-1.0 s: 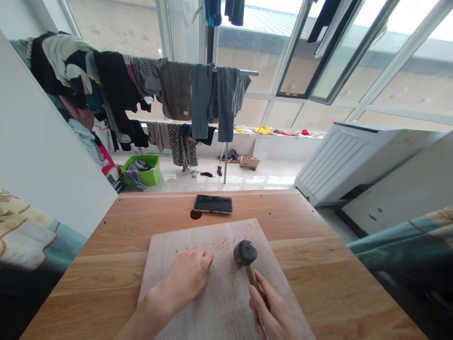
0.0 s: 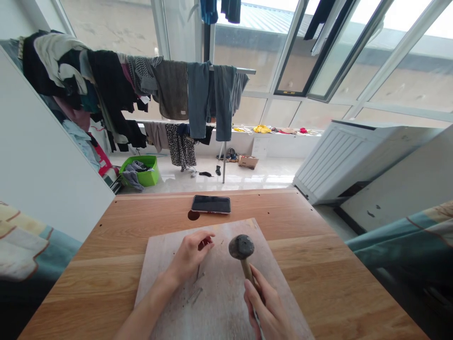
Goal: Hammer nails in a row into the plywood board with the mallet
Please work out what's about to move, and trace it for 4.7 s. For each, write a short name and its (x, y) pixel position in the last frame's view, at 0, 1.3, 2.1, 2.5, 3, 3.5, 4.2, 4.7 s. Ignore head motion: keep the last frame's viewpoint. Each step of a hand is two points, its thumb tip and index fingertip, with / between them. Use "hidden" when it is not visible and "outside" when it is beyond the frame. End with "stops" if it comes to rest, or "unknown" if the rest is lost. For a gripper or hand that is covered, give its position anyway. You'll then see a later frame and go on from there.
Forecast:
black rubber mallet: (246, 267) (241, 259) (226, 259) (245, 272) (242, 271) (242, 271) (217, 259) (212, 261)
left hand: (212, 243)/(216, 239) (211, 244)/(214, 235) (209, 246)/(216, 233) (196, 281)/(207, 280) (190, 256)/(200, 260) (194, 250)/(204, 252) (200, 247)/(205, 241) (199, 246)/(206, 236)
right hand: (242, 277)/(237, 267) (237, 268)/(231, 261) (223, 269)/(220, 258) (243, 282)/(237, 270) (241, 283)/(235, 272) (241, 283)/(235, 272) (213, 269)/(210, 257) (208, 270)/(205, 259)

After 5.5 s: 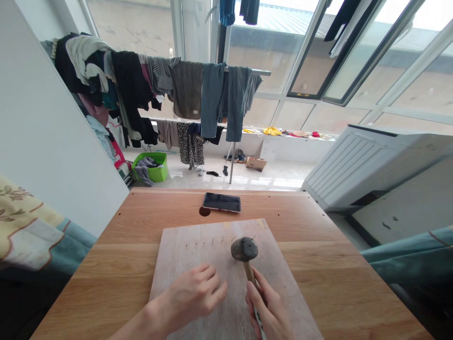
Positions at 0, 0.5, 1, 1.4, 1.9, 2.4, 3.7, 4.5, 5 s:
black rubber mallet: (248, 269) (248, 269) (216, 256) (224, 261) (242, 268) (241, 271) (209, 255) (243, 260) (234, 262)
steel nail: (209, 254) (205, 241) stops
steel nail: hidden (209, 293) (209, 293) (209, 293) (200, 265) (194, 244) stops
steel nail: hidden hidden hidden hidden (215, 315) (215, 315) (215, 315) (194, 265) (185, 244)
left hand: (219, 288)/(223, 289) (203, 242)/(208, 241) (200, 244)/(206, 236) (204, 259)/(209, 247) (198, 299)/(211, 296) (181, 252)/(192, 254) (194, 243)/(201, 231) (219, 326)/(222, 329) (182, 244)/(185, 242)
right hand: (247, 279)/(241, 268) (246, 280)/(240, 268) (213, 264)/(208, 254) (221, 269)/(215, 257) (239, 278)/(234, 265) (238, 279)/(233, 267) (203, 262)/(201, 252) (238, 266)/(233, 257) (231, 270)/(225, 262)

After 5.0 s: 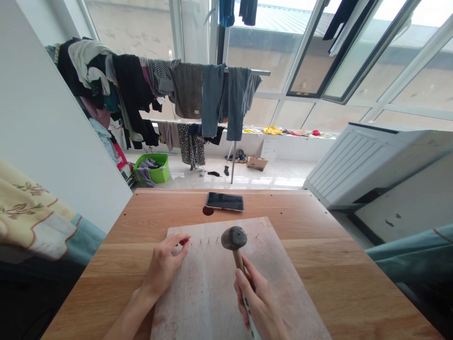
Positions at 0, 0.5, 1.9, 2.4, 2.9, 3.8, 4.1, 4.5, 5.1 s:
black rubber mallet: (239, 260) (219, 256) (275, 287) (285, 290) stops
plywood board: (234, 281) (234, 281) (234, 281) (253, 284) (336, 298) (243, 278) stops
steel nail: (209, 241) (209, 241) (209, 241) (209, 241) (209, 241) (209, 241) (209, 241) (209, 241) (219, 238)
steel nail: (200, 243) (200, 243) (200, 243) (200, 243) (200, 243) (200, 243) (200, 243) (210, 240) hidden
steel nail: (190, 243) (190, 244) (191, 245) (191, 245) (191, 245) (191, 245) (202, 242) hidden hidden
left hand: (187, 242)/(189, 241) (189, 244)/(192, 243) (163, 292)/(165, 273) unknown
right hand: (236, 267)/(229, 260) (216, 264)/(210, 255) (266, 296)/(262, 291) (331, 314)/(329, 292) (423, 318)/(423, 309) (326, 280)/(317, 271) (265, 230)/(258, 230) (255, 228)/(251, 236) (237, 232)/(236, 242)

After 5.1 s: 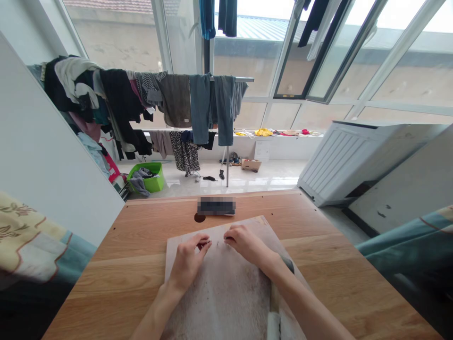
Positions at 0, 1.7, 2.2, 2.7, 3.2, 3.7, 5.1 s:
black rubber mallet: (274, 297) (274, 297) (274, 297) (272, 303) (292, 284) (287, 280) (286, 271)
plywood board: (236, 282) (147, 305) (190, 300) (229, 289) stops
steel nail: hidden (126, 257) (126, 257) (126, 257) (217, 245) (254, 239) (255, 240)
left hand: (209, 243)/(210, 240) outside/(43, 336) unknown
right hand: (228, 238)/(228, 247) (218, 316)/(207, 291) (260, 290)/(251, 280) (267, 314)/(282, 338) (289, 305)/(291, 289) (287, 302)/(284, 281) (286, 287)/(276, 286)

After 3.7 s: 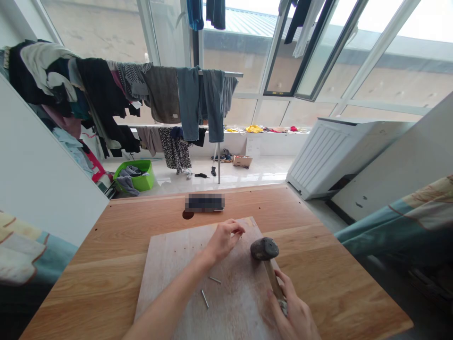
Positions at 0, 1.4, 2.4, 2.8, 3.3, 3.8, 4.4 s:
black rubber mallet: (270, 270) (269, 262) (267, 261) (268, 262) (268, 262) (253, 250) (246, 253)
left hand: (241, 233)/(246, 235) (242, 237)/(247, 231) (210, 262)/(214, 261) (221, 255)/(226, 257) (230, 237)/(235, 237) (230, 237)/(235, 229) (228, 240)/(234, 228)
right hand: (271, 290)/(268, 271) (268, 276)/(261, 276) (269, 276)/(262, 271) (269, 275)/(263, 267) (267, 276)/(260, 272) (252, 264)/(247, 257) (245, 268)/(242, 260)

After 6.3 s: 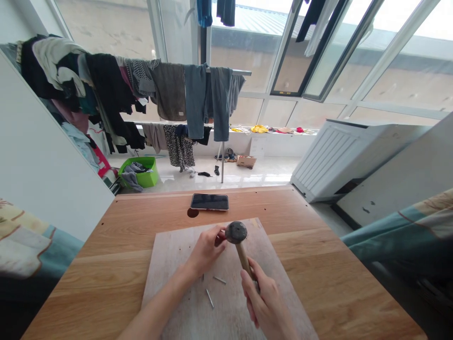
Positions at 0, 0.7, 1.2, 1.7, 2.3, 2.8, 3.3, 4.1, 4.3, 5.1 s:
black rubber mallet: (242, 254) (250, 262) (245, 262) (231, 256) (239, 259) (245, 260) (246, 259) (231, 254) (223, 255) (232, 261)
steel nail: (219, 280) (218, 255) (217, 241) (215, 241) hidden hidden hidden hidden hidden hidden
left hand: (225, 243)/(232, 236) (223, 263)/(231, 266) (218, 241)/(222, 243) (216, 242)/(221, 235) (208, 261)/(217, 258) (202, 258)/(209, 259) (207, 250)/(212, 251) (204, 243)/(209, 240) (203, 243)/(209, 232) (185, 278)/(199, 271)
right hand: (243, 268)/(237, 260) (250, 278)/(243, 270) (246, 278)/(239, 270) (232, 271)/(227, 264) (239, 274)/(234, 266) (244, 274)/(239, 266) (246, 275)/(239, 267) (231, 271)/(226, 264) (222, 270)/(218, 262) (235, 277)/(229, 268)

